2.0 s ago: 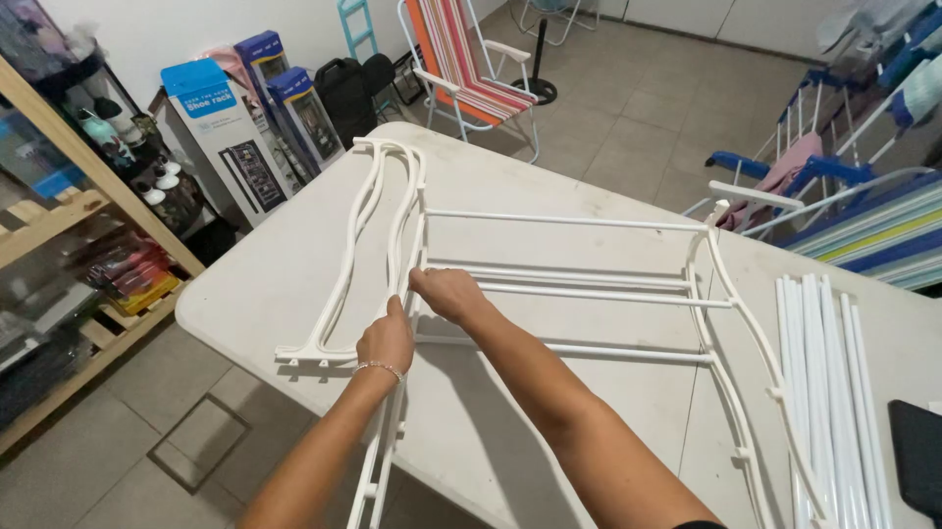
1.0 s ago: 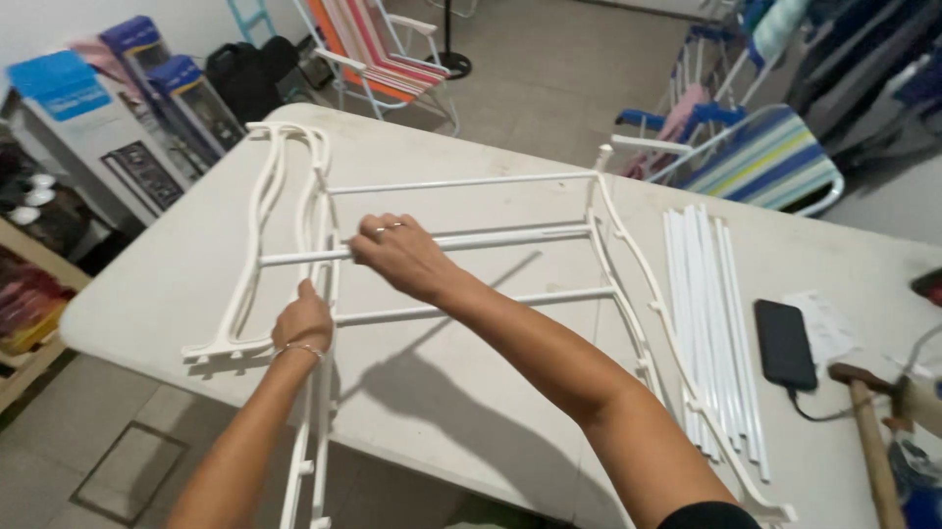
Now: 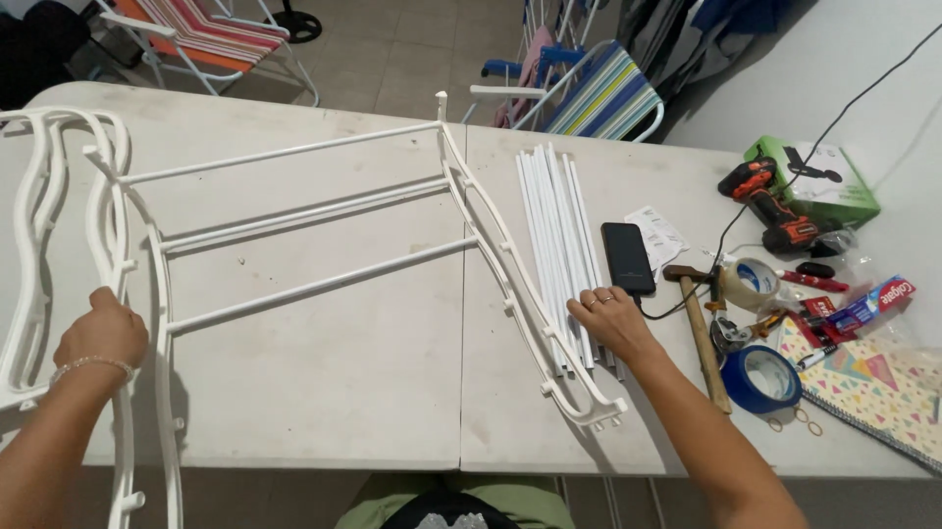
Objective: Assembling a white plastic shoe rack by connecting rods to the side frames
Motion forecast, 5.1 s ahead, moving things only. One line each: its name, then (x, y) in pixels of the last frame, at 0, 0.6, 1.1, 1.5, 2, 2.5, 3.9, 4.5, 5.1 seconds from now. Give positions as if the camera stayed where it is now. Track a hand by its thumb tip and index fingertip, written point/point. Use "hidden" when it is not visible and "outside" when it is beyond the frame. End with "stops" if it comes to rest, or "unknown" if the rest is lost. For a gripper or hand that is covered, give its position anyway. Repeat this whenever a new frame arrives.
white wavy plastic side frame: (140, 353) (142, 300) (142, 300) (142, 300) (142, 300) (107, 370) (155, 379) (141, 332) (141, 316)
white rod: (324, 285) (332, 285) (325, 272) (332, 263) (320, 265) (302, 269) (366, 240) (350, 83) (567, 239)
left hand: (117, 320)/(105, 313) (418, 262)/(420, 251) (460, 250)/(470, 246) (471, 256)/(474, 247) (438, 267)/(448, 257) (171, 312)/(155, 292) (198, 337)/(185, 313) (174, 335)/(169, 312) (187, 350)/(165, 317)
right hand: (596, 300)/(580, 305) (572, 310)/(565, 292) (557, 336)/(546, 317) (554, 337)/(544, 320) (540, 339)/(541, 312) (369, 280)/(362, 257) (213, 310)/(216, 303) (360, 249)/(371, 246) (572, 330)/(557, 330)

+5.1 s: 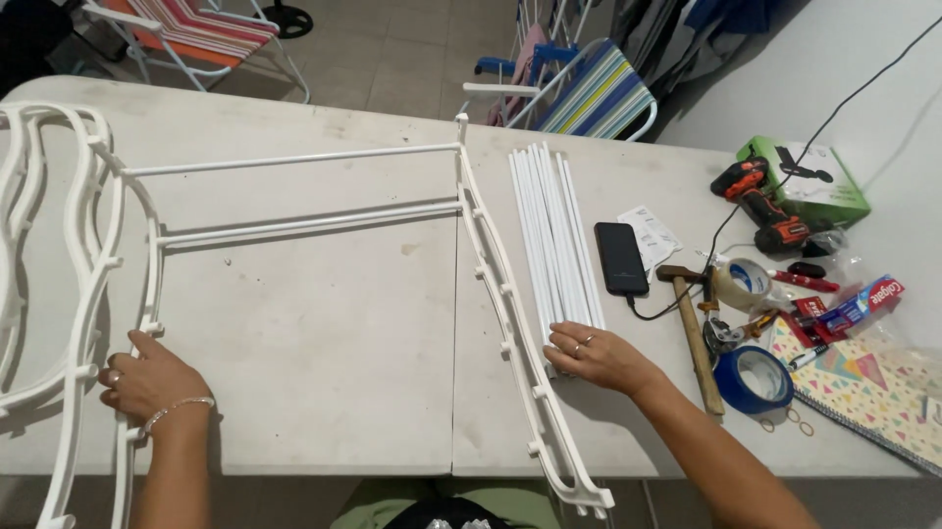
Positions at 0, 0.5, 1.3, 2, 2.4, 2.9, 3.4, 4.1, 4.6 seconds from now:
white wavy plastic side frame: (110, 338) (126, 296) (126, 296) (126, 296) (126, 296) (126, 296) (140, 385) (124, 382) (136, 378)
white wavy plastic side frame: (512, 323) (512, 323) (505, 286) (500, 276) (499, 278) (494, 271) stops
white rod: (294, 159) (294, 159) (294, 180) (285, 182) (282, 185) (290, 178) (290, 178) (302, 196) (270, 198)
left hand: (161, 372)/(138, 338) (342, 303)/(332, 275) (454, 175)/(462, 170) (466, 176)/(457, 168) (467, 174)/(452, 172) (289, 165)/(261, 124) (133, 254)/(128, 257) (133, 262)/(134, 261) (135, 264)/(135, 263)
right hand: (564, 350)/(549, 350) (549, 339)/(541, 311) (517, 328)/(508, 302) (520, 319)/(520, 302) (521, 316)/(519, 300) (507, 299)/(531, 254) (231, 244)/(221, 216) (125, 232)/(138, 225) (95, 215)/(102, 205)

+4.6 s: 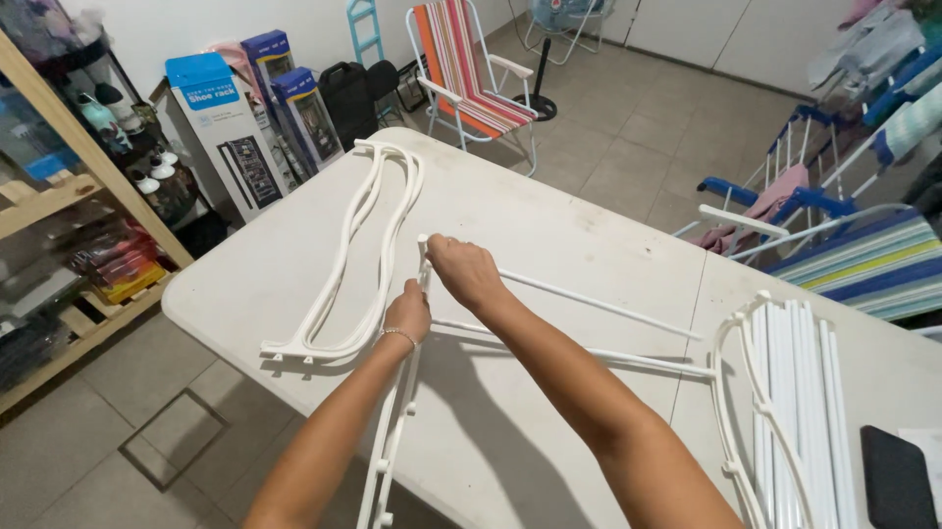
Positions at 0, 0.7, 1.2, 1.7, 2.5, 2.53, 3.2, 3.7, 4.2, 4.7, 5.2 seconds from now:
white wavy plastic side frame: (397, 397) (392, 414) (404, 422) (426, 377) (426, 377) (426, 377) (426, 377) (395, 426) (184, 484) (210, 474) outside
white wavy plastic side frame: (754, 441) (754, 441) (754, 441) (754, 441) (772, 494) (773, 494) (793, 491) (735, 447) (690, 369) (587, 355) (574, 357)
white rod: (567, 295) outside (857, 472) hidden hidden hidden hidden hidden hidden hidden hidden
white rod: (571, 350) (571, 350) (571, 350) (571, 350) (533, 335) (533, 333) (531, 333) (539, 333) (364, 250) (452, 291) (858, 518)
left hand: (420, 296)/(416, 292) (427, 305)/(399, 297) (433, 322)/(396, 310) (482, 332)/(469, 283) (689, 370)/(697, 367) (685, 369)/(695, 367) (673, 360)/(688, 337) (394, 356)/(389, 339) (184, 371)/(182, 377) (247, 371)/(245, 377) (564, 374)/(554, 361)
right hand: (429, 258)/(437, 253) outside outside outside outside outside outside (752, 514)/(736, 489) (679, 400)/(673, 376) (556, 390)/(564, 376) (626, 375)/(647, 340)

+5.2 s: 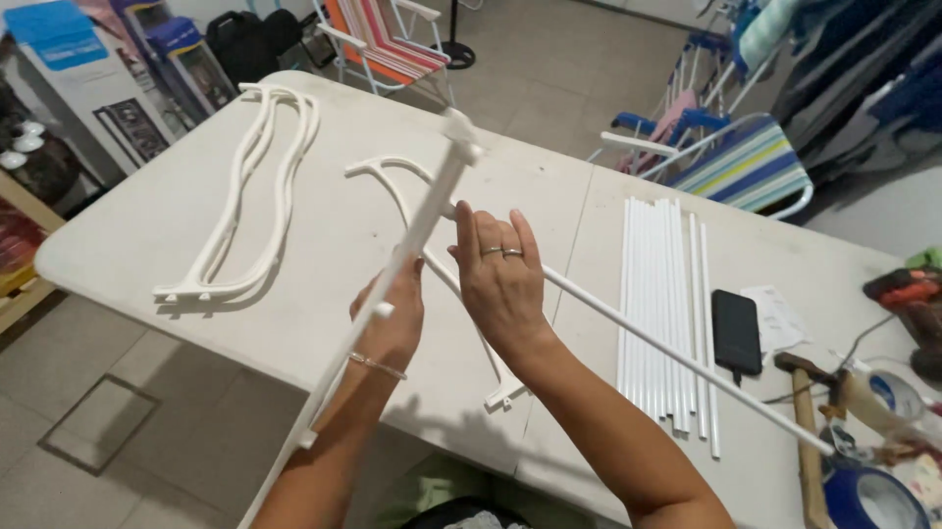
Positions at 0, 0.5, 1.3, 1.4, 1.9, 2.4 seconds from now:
white wavy plastic side frame: (368, 316) (444, 331) (365, 287) (403, 282) (466, 262) (445, 257)
white rod: (633, 326) (656, 381) (758, 340) (745, 336) (736, 333) (736, 333)
left hand: (417, 258)/(414, 253) (456, 288)/(455, 280) (475, 313)/(489, 320) (498, 316)/(510, 322) (539, 303)/(562, 297) (517, 306)/(510, 253)
right hand: (453, 242)/(464, 208) (509, 253)/(525, 263) (613, 317)/(606, 312) (610, 318)/(602, 312) (568, 327)/(563, 322) (552, 331)/(542, 327)

